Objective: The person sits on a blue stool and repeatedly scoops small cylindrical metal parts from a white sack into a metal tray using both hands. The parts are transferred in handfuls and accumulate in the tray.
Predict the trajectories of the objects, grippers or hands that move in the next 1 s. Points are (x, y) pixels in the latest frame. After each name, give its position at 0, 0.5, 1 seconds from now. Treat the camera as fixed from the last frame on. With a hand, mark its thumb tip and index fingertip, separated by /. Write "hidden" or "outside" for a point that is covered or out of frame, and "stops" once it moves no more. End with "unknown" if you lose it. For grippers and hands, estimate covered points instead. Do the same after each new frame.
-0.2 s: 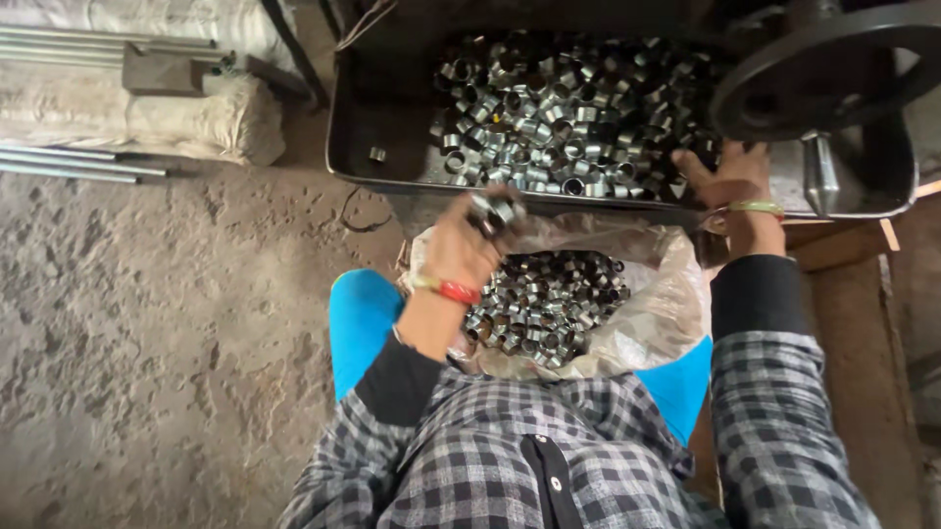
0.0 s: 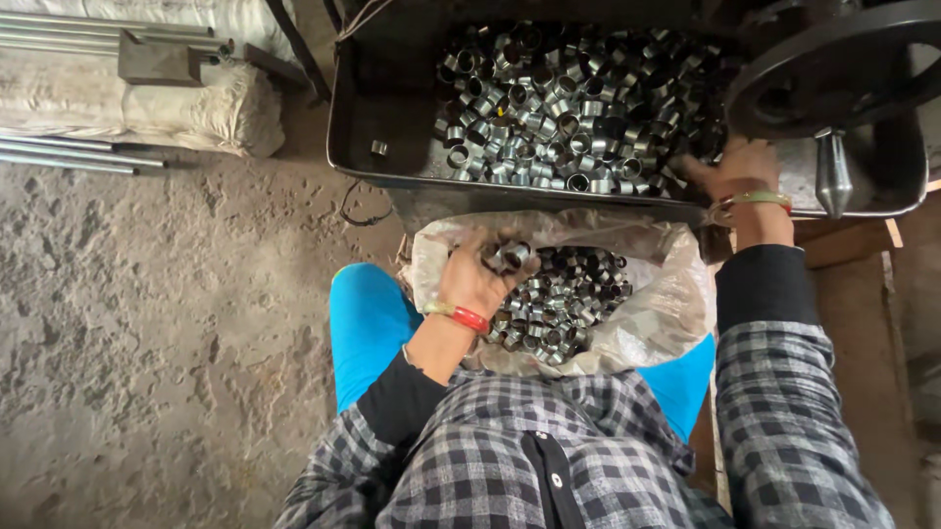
handful of small metal cylinders: (507, 257) (502, 296) (544, 323)
handful of small metal cylinders: hidden (779, 159) (697, 243)
left hand: (485, 228)/(505, 233) (495, 267)/(503, 271) (546, 290)/(559, 296)
right hand: (682, 167)/(734, 143) (817, 132)/(788, 131) (716, 241)/(683, 233)

